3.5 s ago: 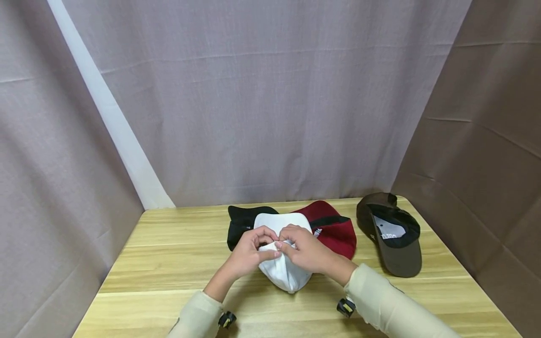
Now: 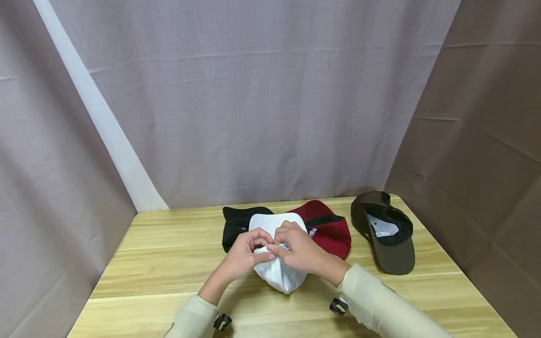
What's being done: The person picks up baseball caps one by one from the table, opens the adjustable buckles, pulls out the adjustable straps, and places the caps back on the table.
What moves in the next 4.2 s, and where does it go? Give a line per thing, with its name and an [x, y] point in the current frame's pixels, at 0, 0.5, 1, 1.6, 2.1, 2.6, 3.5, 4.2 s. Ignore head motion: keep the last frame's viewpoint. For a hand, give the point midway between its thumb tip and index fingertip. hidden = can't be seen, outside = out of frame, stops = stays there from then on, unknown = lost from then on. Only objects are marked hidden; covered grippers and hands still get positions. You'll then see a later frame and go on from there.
right hand: [283, 251] [284, 251] [285, 246] [286, 240] [279, 238] [272, 239] [281, 241] [281, 247]

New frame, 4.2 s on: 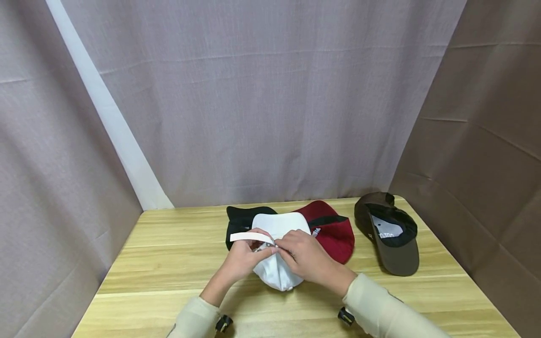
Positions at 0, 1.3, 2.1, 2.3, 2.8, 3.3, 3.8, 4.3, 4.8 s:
left hand: [285, 245] [286, 238] [285, 238] [285, 237] stops

